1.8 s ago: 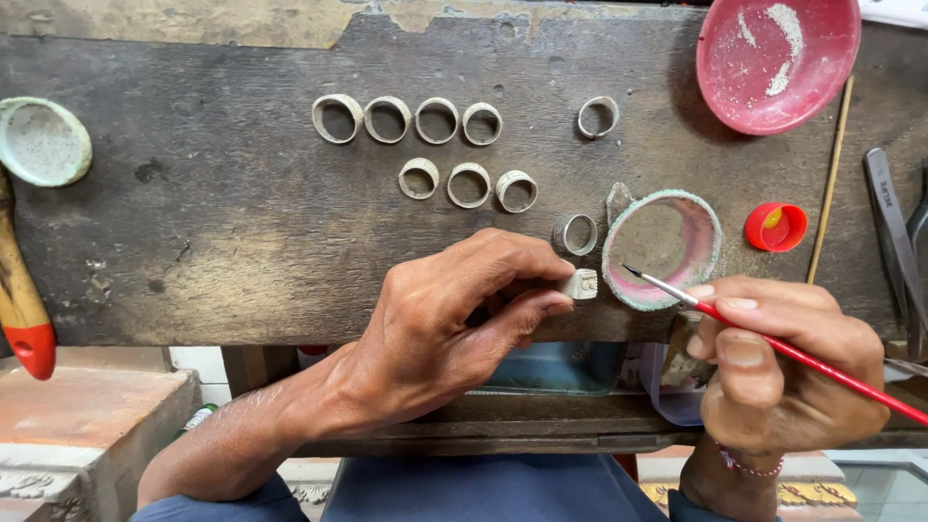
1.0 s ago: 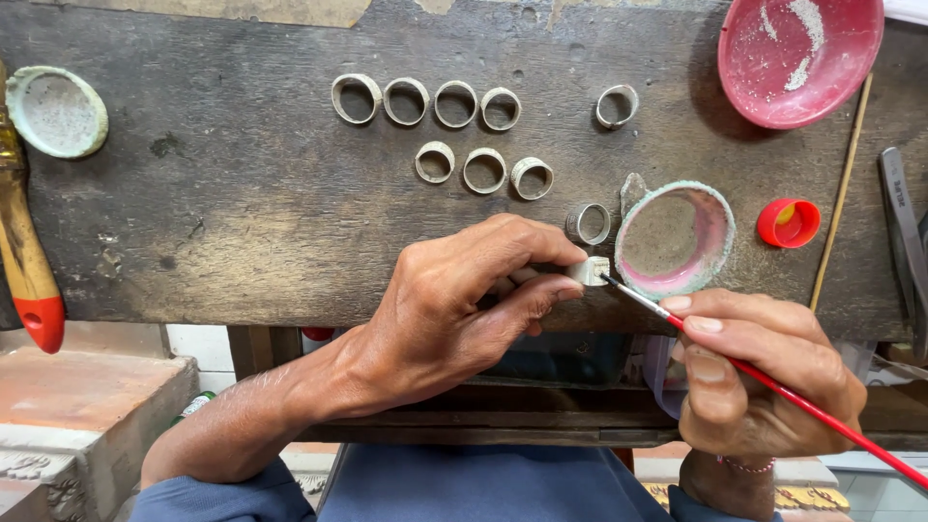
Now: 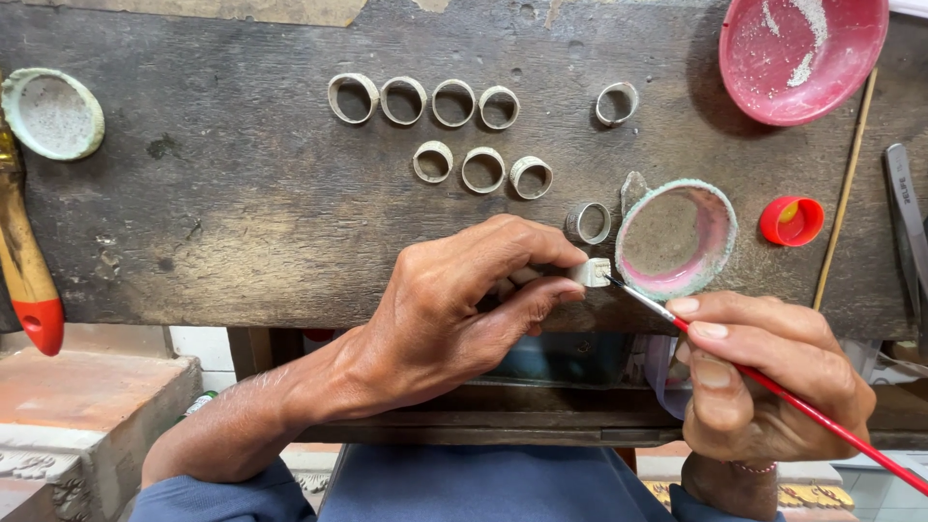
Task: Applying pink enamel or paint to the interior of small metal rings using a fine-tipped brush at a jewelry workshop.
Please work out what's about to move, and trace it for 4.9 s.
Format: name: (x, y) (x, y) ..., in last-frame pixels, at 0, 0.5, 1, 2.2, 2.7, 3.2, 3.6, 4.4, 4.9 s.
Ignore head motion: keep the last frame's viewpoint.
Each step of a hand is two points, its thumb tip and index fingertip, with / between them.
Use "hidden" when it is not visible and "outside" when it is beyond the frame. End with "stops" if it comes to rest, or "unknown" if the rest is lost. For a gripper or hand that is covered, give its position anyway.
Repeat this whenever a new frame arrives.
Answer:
thin red paintbrush: (767, 384) (768, 384) (765, 384) (763, 392) (768, 400) (757, 400) (793, 383) (796, 331) (800, 332)
right hand: (715, 338)/(716, 341) (718, 344)/(721, 342) (712, 341)/(719, 342) (719, 344)/(719, 344) (718, 354)/(727, 353) (701, 352)/(712, 353) (753, 346)/(748, 332) (738, 293)/(741, 282) (766, 309)/(763, 301)

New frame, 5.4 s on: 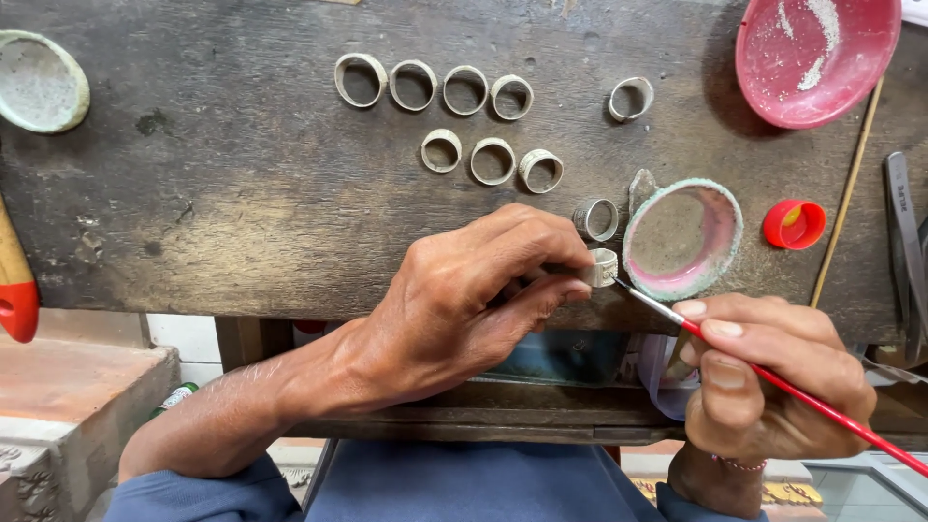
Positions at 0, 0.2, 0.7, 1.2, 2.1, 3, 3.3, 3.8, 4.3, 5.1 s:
thin red paintbrush: (774, 380) (773, 380) (773, 379) (774, 377) (766, 379) (766, 382) (775, 385) (793, 363) (801, 354) (784, 344)
right hand: (728, 346)/(723, 333) (722, 342)/(720, 333) (723, 344)/(721, 336) (727, 342)/(725, 334) (721, 344)/(722, 337) (722, 346)/(721, 342) (736, 348)/(735, 344) (766, 330)/(767, 326) (772, 319)/(771, 319) (734, 294)/(731, 294)

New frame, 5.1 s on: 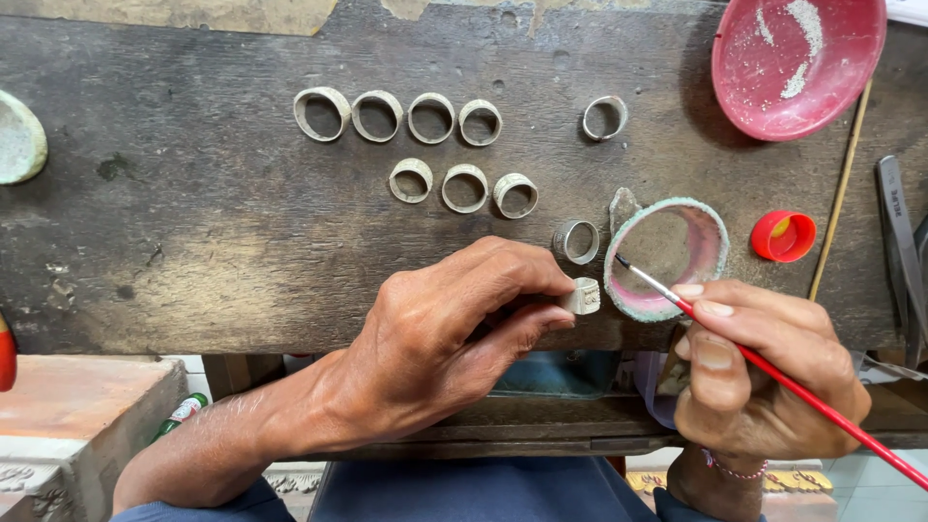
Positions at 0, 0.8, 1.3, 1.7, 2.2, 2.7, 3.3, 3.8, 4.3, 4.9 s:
thin red paintbrush: (770, 370) (764, 419) (758, 416) (756, 415) (758, 413) (756, 414) (778, 398) (799, 350) (791, 340) (794, 350)
left hand: (560, 318)/(560, 291) (558, 315)/(560, 296) (562, 317)/(559, 296) (561, 318)/(558, 294) (564, 317)/(561, 293) (563, 317)/(560, 293) (561, 324)/(558, 309) (552, 310)/(553, 299) (553, 312)/(559, 286) (551, 301)/(561, 277)
right hand: (719, 317)/(715, 317) (714, 374)/(720, 371) (711, 369)/(715, 371) (709, 371)/(710, 369) (710, 366)/(714, 368) (708, 367)/(712, 369) (735, 360)/(732, 351) (754, 315)/(750, 310) (750, 301)/(747, 301) (760, 323)/(755, 318)

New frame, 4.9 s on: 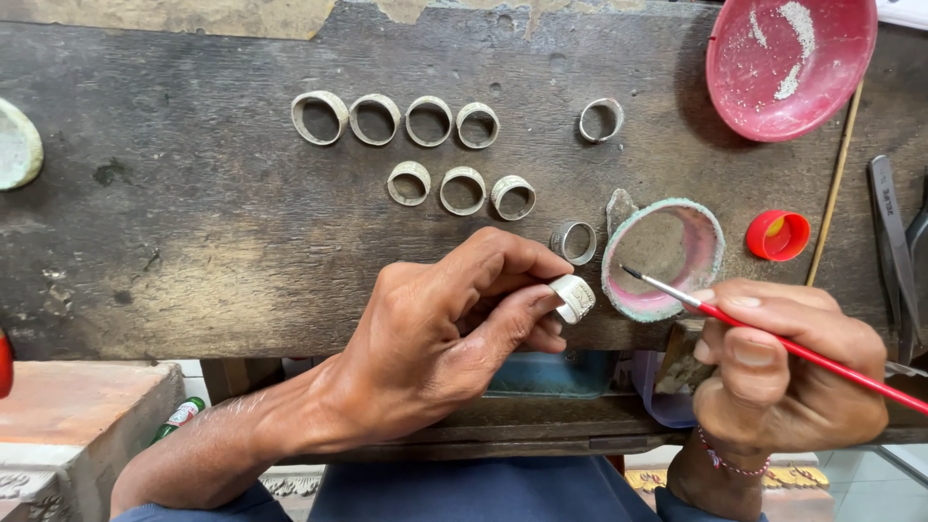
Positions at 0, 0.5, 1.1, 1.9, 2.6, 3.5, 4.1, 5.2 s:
thin red paintbrush: (790, 347) (767, 418) (758, 416) (756, 411) (753, 413) (760, 412) (764, 411) (774, 350)
left hand: (550, 301)/(560, 278) (548, 306)/(559, 288) (553, 311)/(556, 296) (554, 311)/(557, 293) (555, 312)/(557, 294) (552, 311)/(559, 293) (555, 312)/(561, 294) (548, 307)/(559, 286)
right hand: (757, 321)/(752, 316) (735, 397)/(722, 368) (721, 380)/(699, 359) (718, 372)/(696, 356) (717, 387)/(706, 369) (725, 384)/(709, 360) (732, 387)/(715, 362) (722, 311)/(723, 300)

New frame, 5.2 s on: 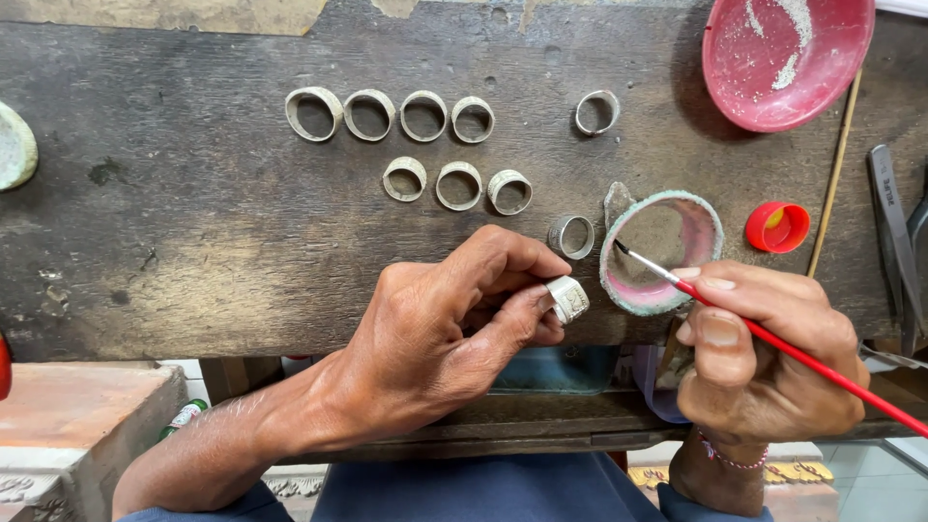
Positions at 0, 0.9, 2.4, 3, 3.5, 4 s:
thin red paintbrush: (774, 341) (754, 420) (749, 413) (751, 415) stops
right hand: (722, 302)/(723, 291) (723, 397)/(718, 377) (709, 392)/(711, 371) (715, 400)/(714, 372) stops

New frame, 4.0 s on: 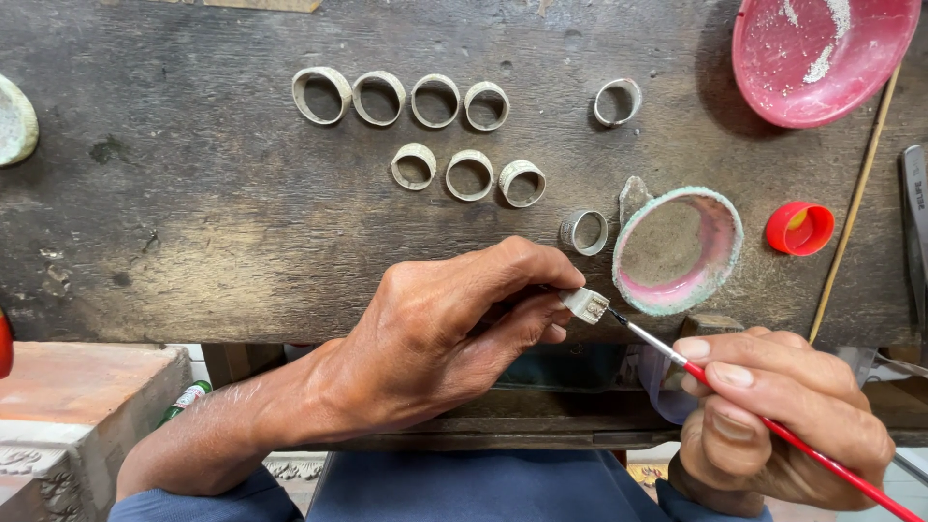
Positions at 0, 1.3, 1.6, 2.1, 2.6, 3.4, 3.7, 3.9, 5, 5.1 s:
right hand: (726, 403)/(725, 376) (741, 397)/(733, 386) (739, 404)/(737, 387) (746, 398)/(754, 397) (747, 407)/(740, 403) (752, 408)/(763, 394) (739, 408)/(735, 377) (738, 406)/(736, 378) (735, 404)/(727, 374) (730, 400)/(725, 374)

